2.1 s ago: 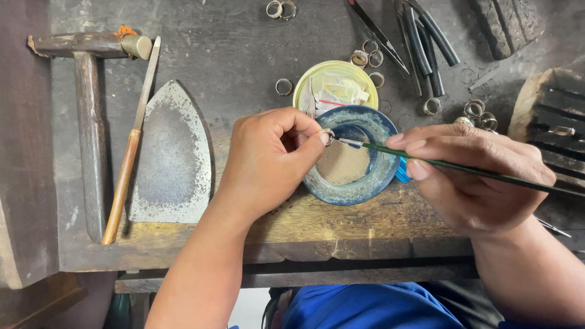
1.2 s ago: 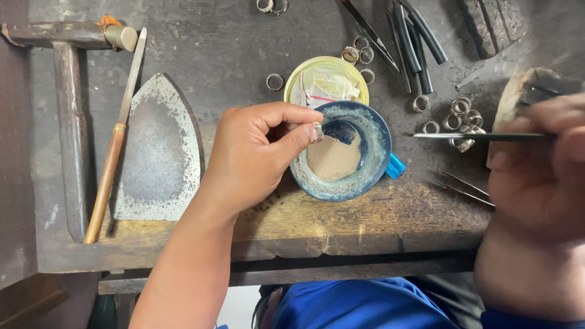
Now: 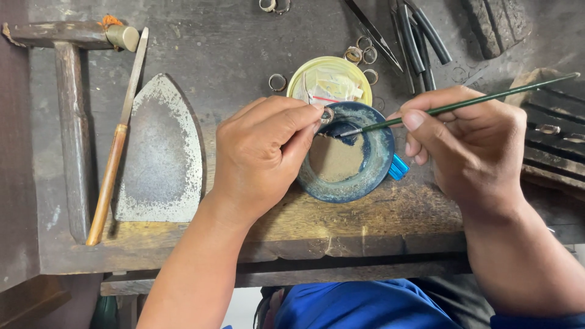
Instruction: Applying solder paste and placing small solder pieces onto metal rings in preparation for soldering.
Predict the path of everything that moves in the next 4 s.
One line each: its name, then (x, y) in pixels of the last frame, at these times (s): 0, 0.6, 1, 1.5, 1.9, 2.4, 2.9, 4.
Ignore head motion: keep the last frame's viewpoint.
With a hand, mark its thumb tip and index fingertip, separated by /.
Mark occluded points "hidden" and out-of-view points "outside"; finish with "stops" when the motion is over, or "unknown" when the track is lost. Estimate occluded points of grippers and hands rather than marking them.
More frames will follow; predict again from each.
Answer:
silver ring: (326, 116) (342, 121) (344, 120) (345, 121) (332, 119) (320, 125) (301, 111) (315, 123)
thin green paintbrush: (454, 106) (484, 141) (482, 140) (479, 151) (482, 107) (461, 104) (433, 110) (465, 130)
left hand: (316, 116)/(320, 112) (323, 121)/(336, 122) (325, 119)/(338, 120) (325, 119)/(338, 120) (326, 125)/(329, 117) (317, 123)/(321, 112) (296, 109)/(301, 104) (310, 120)/(319, 119)
right hand: (406, 114)/(404, 116) (453, 141)/(453, 130) (445, 138)/(451, 129) (441, 148)/(447, 138) (462, 106)/(449, 110) (414, 110)/(411, 111) (389, 117)/(385, 115) (439, 131)/(433, 124)

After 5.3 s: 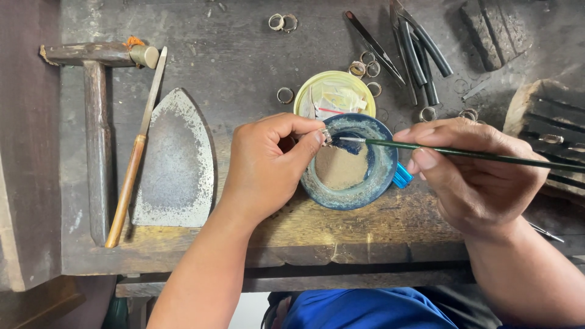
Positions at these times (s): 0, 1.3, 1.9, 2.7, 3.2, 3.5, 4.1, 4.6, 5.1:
thin green paintbrush: (455, 152) (453, 141) (453, 152) (450, 155) (463, 146) (469, 125) (459, 115) (463, 116) (470, 164)
left hand: (318, 135)/(325, 130) (317, 136)/(317, 155) (318, 137)/(322, 153) (318, 139)/(319, 155) (314, 143)/(316, 156) (317, 143)/(312, 162) (318, 141)/(315, 160) (322, 140)/(312, 161) (324, 141)/(320, 161)
right hand: (417, 149)/(422, 137) (428, 140)/(422, 133) (413, 154)/(420, 138) (418, 152)/(421, 139) (412, 166)/(412, 160) (422, 136)/(424, 142) (415, 122)/(414, 129) (420, 125)/(419, 127) (428, 163)/(437, 152)

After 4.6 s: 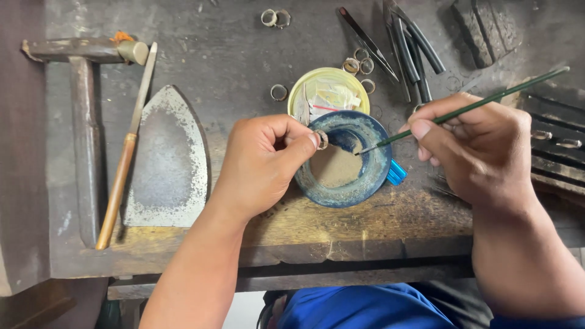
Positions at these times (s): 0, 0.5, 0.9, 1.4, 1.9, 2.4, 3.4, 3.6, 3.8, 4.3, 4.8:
thin green paintbrush: (457, 112) (465, 159) (460, 160) (457, 166) (455, 163) (454, 115) (460, 165) (454, 168) (453, 166) (451, 174) (460, 124)
right hand: (415, 122)/(414, 124) (424, 159)/(432, 147) (416, 163)/(423, 145) (416, 164)/(419, 154) (415, 161)/(422, 152) (408, 124)/(406, 129) (425, 164)/(434, 150) (417, 165)/(426, 154) (414, 160)/(424, 152) (415, 167)/(418, 156) (426, 126)/(419, 125)

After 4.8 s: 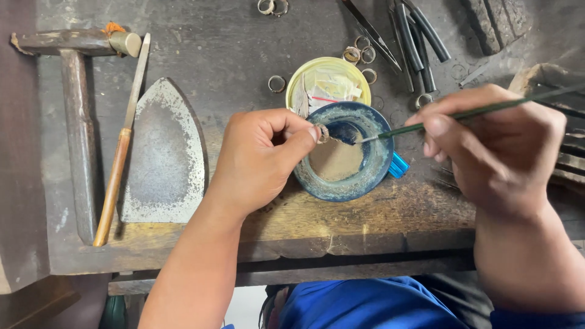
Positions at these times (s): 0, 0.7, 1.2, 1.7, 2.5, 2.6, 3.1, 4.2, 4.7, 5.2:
silver ring: (322, 133) (319, 136) (321, 140) (324, 140) (323, 139) (320, 139) (320, 143) (321, 133) (322, 133) (329, 146)
thin green paintbrush: (466, 114) (469, 112) (469, 147) (466, 149) (470, 141) (473, 123) (458, 101) (466, 155) (471, 157) (481, 166)
left hand: (317, 131)/(311, 152) (320, 135)/(320, 156) (329, 139)/(330, 159) (325, 140)/(330, 159) (322, 137)/(314, 163) (319, 136)/(311, 159) (316, 143)/(321, 153) (314, 133)/(311, 151) (314, 133)/(314, 149) (326, 144)/(320, 162)
right hand: (430, 117)/(422, 116) (431, 115)/(427, 115) (440, 151)/(437, 138) (434, 158)/(435, 139) (451, 143)/(455, 128) (447, 122)/(437, 119) (414, 111)/(410, 117) (439, 154)/(439, 147) (434, 154)/(435, 145) (471, 175)/(471, 145)

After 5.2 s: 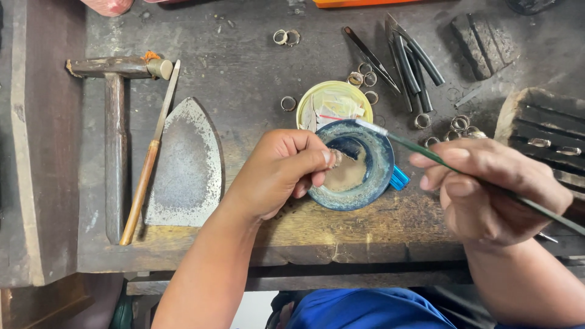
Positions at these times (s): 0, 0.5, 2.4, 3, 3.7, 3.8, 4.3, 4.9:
silver ring: (335, 158) (347, 184) (279, 115) (316, 132) (327, 138) (329, 139) (339, 146) (338, 145)
thin green paintbrush: (466, 175) (379, 179) (462, 150) (459, 121) (451, 123) (460, 123) (457, 172) (453, 175)
left hand: (333, 156)/(327, 172) (334, 184)/(333, 196) (270, 120)/(275, 121) (303, 137)/(307, 139) (316, 143)/(320, 146) (319, 145)/(322, 146) (326, 150)/(331, 152) (327, 149)/(331, 150)
right hand: (458, 182)/(458, 156) (364, 184)/(354, 177) (418, 156)/(421, 154) (415, 133)/(417, 135) (411, 134)/(413, 136) (418, 133)/(421, 136) (415, 164)/(428, 160) (411, 165)/(421, 161)

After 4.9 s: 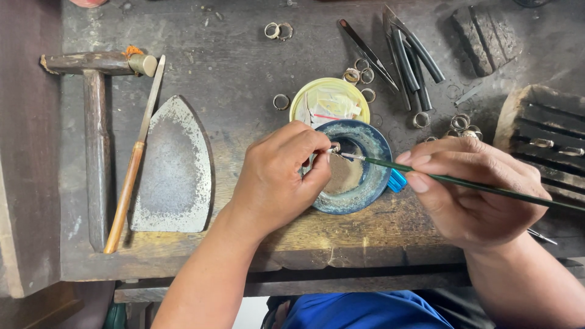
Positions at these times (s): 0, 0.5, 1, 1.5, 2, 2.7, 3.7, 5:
silver ring: (333, 147) (332, 149) (331, 150) (328, 148) (331, 151) (332, 151) (312, 142) (268, 132)
thin green paintbrush: (454, 181) (450, 185) (460, 139) (451, 128) (466, 157) (459, 174) outside (505, 245)
left hand: (321, 151)/(325, 153) (321, 152)/(322, 158) (321, 154)/(321, 158) (318, 154)/(319, 157) (321, 156)/(321, 159) (322, 155)/(322, 161) (302, 137)/(308, 138) (267, 134)/(268, 137)
right hand: (409, 169)/(420, 165) (407, 172)/(418, 168) (418, 142)/(423, 143) (402, 136)/(405, 140) (433, 156)/(439, 151) (417, 163)/(420, 159) (546, 192)/(545, 188) (505, 240)/(474, 239)

